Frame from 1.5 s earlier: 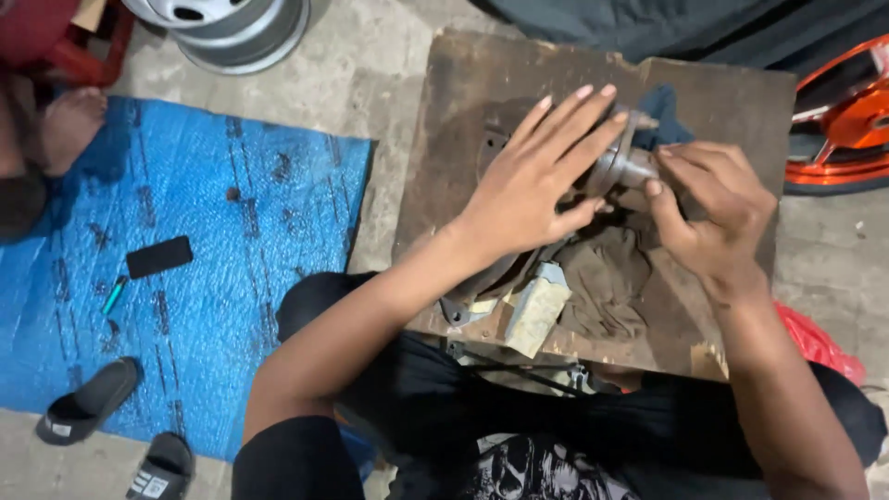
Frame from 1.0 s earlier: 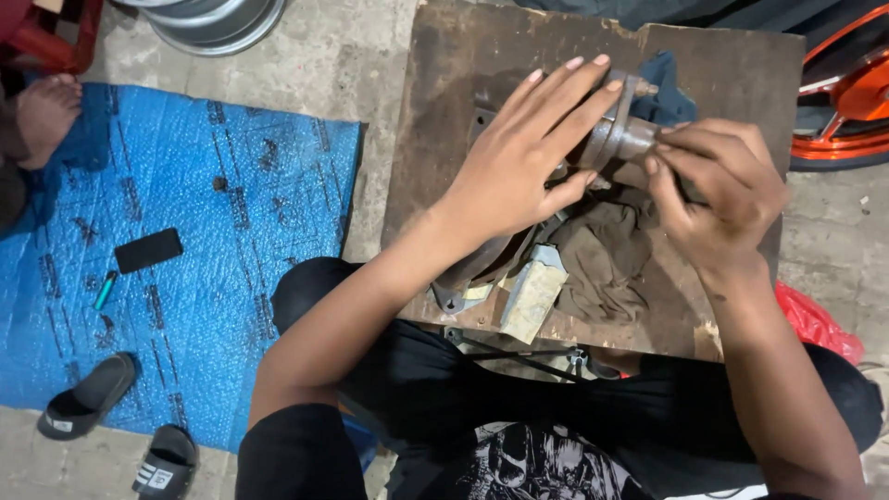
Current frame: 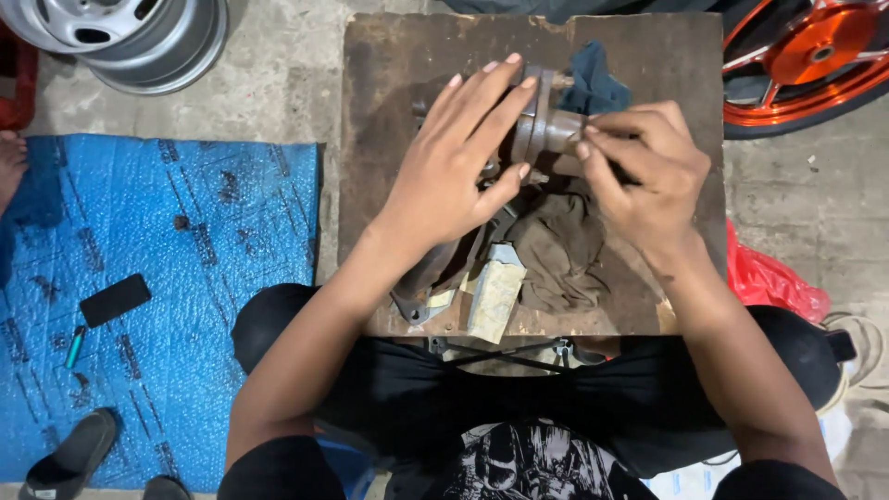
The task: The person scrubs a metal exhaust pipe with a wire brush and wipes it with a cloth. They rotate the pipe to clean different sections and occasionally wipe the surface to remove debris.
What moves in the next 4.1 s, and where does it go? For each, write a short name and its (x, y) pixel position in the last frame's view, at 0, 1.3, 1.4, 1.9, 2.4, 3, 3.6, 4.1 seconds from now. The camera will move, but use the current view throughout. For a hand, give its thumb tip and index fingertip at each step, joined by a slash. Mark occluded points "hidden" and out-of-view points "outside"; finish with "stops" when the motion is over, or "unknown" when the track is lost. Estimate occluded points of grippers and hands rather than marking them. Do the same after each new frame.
right hand: (580, 137)/(584, 134) (603, 132)/(601, 129) (591, 144)/(593, 138) (548, 168)/(564, 126) (548, 164)/(562, 119) (546, 175)/(562, 125) (593, 134)/(592, 127) (583, 137)/(595, 130)

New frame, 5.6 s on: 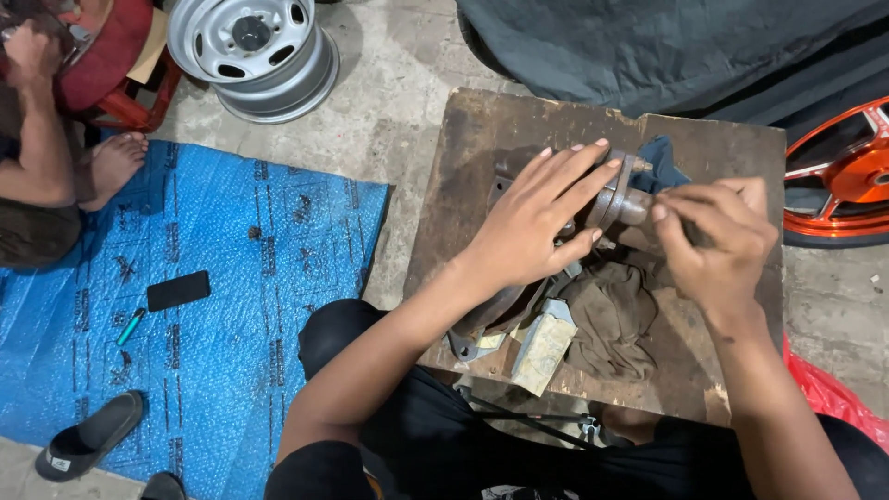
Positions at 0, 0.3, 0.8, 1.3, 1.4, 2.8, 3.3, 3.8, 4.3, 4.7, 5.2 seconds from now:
right hand: (655, 201)/(657, 202) (660, 194)/(658, 201) (655, 202)/(652, 199) (637, 219)/(651, 199) (636, 221)/(645, 203) (622, 226)/(640, 200) (610, 240)/(641, 194) (608, 252)/(635, 199) (611, 250)/(635, 203) (623, 246)/(648, 201) (612, 271)/(647, 214)

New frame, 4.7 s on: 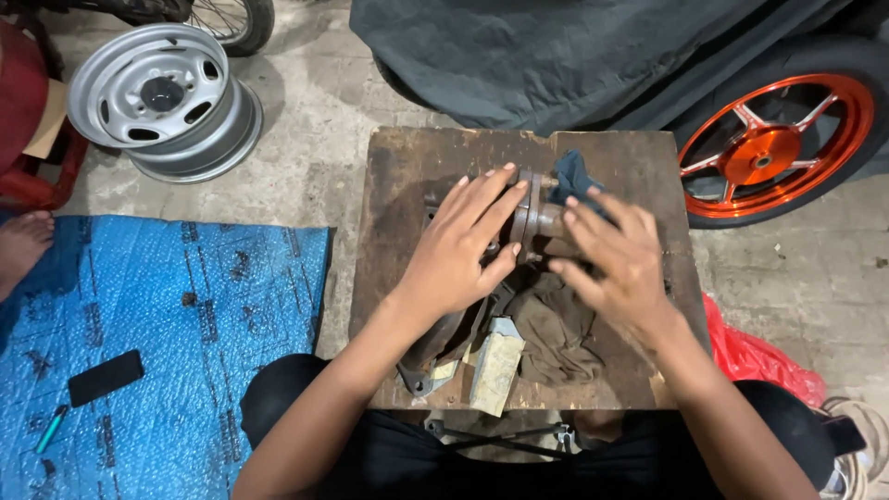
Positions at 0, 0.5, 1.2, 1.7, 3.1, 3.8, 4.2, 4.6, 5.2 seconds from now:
rusty metal exhaust pipe: (514, 226) (515, 226) (517, 224) (517, 224) (519, 223) (517, 222) (515, 222) (512, 218) (494, 218)
left hand: (517, 244)/(529, 184) (517, 243)/(530, 184) (517, 245)/(527, 184) (516, 245)/(527, 184) (519, 245)/(522, 185) (517, 245)/(526, 184) (518, 245)/(526, 186) (518, 247)/(524, 189) (549, 341)/(557, 308)
right hand: (549, 260)/(562, 216) (544, 284)/(563, 228) (554, 277)/(584, 223) (557, 275)/(587, 220) (572, 218)/(572, 209) (562, 223)/(556, 206) (559, 231)/(550, 216) (575, 229)/(576, 218) (644, 269)/(638, 269)

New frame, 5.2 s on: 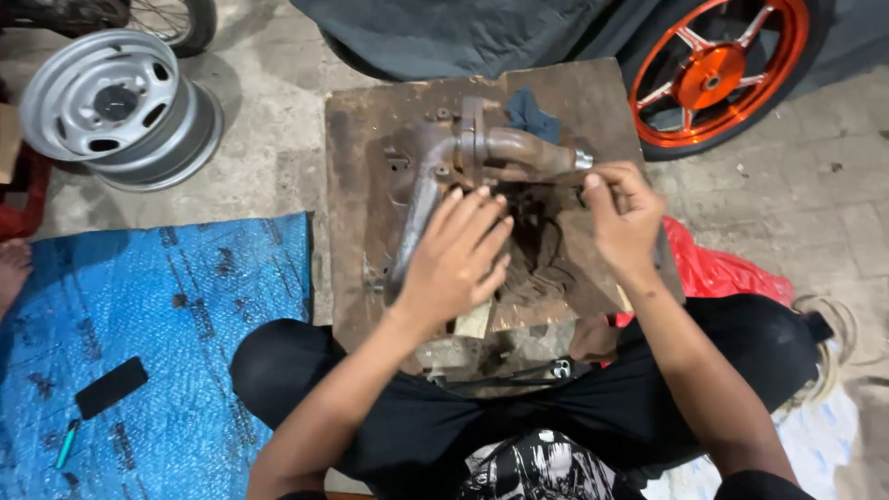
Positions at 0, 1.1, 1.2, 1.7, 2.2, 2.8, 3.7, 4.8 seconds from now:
rusty metal exhaust pipe: (458, 156) (458, 156) (458, 156) (458, 156) (458, 156) (458, 156) (458, 156) (499, 164)
brown cloth rag: (539, 264) (516, 247) (517, 247) (519, 249) (527, 253) (521, 254) (523, 255) (535, 265)
small piece of sandpaper: (576, 181) hidden hidden hidden hidden hidden (563, 256) (560, 143)
left hand: (512, 254)/(514, 220) (514, 299)/(508, 269) (513, 302)/(508, 269) (516, 303)/(510, 262) (515, 305)/(510, 266) (516, 304)/(510, 265) (487, 340)/(512, 279) (501, 193)/(501, 174)
right hand: (591, 176)/(586, 177) (518, 260)/(523, 261) (520, 261)/(526, 264) (525, 285)/(528, 285) (544, 249)/(540, 247) (526, 296)/(527, 292) (573, 244)/(568, 231) (561, 148)/(559, 146)

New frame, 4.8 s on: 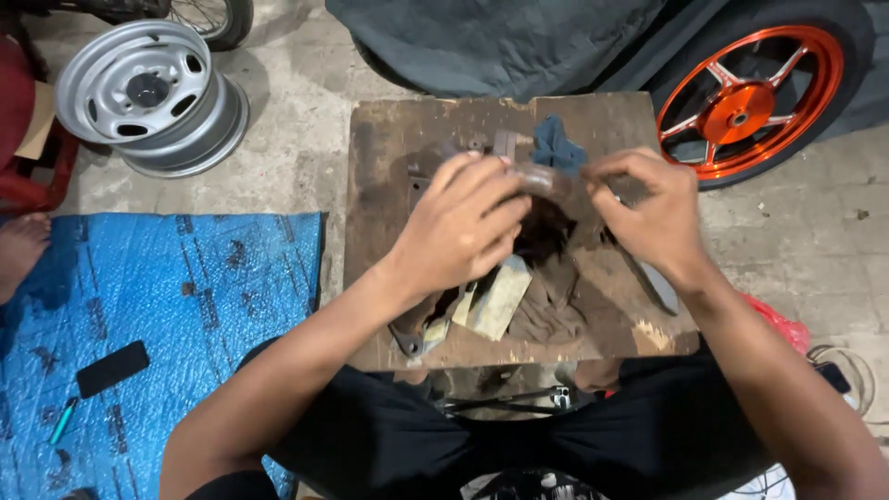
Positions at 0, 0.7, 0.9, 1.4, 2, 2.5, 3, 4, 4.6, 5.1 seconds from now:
rusty metal exhaust pipe: (521, 187) (499, 180) stops
small piece of sandpaper: (588, 178) hidden hidden hidden hidden hidden hidden (557, 178) stops
left hand: (523, 223)/(525, 204) (504, 199)/(514, 131) (504, 198)/(513, 131) (504, 201)/(510, 128) (510, 202)/(510, 129) (509, 197)/(504, 127) (509, 195)/(500, 127) stops
right hand: (588, 182)/(586, 180) (535, 177)/(531, 178) (537, 166)/(532, 169) (540, 168)/(533, 175) (550, 162)/(539, 158) (549, 158)/(539, 155) (553, 165)/(544, 162) (558, 183)/(557, 186) (568, 175)/(565, 180) (566, 172)/(561, 174)

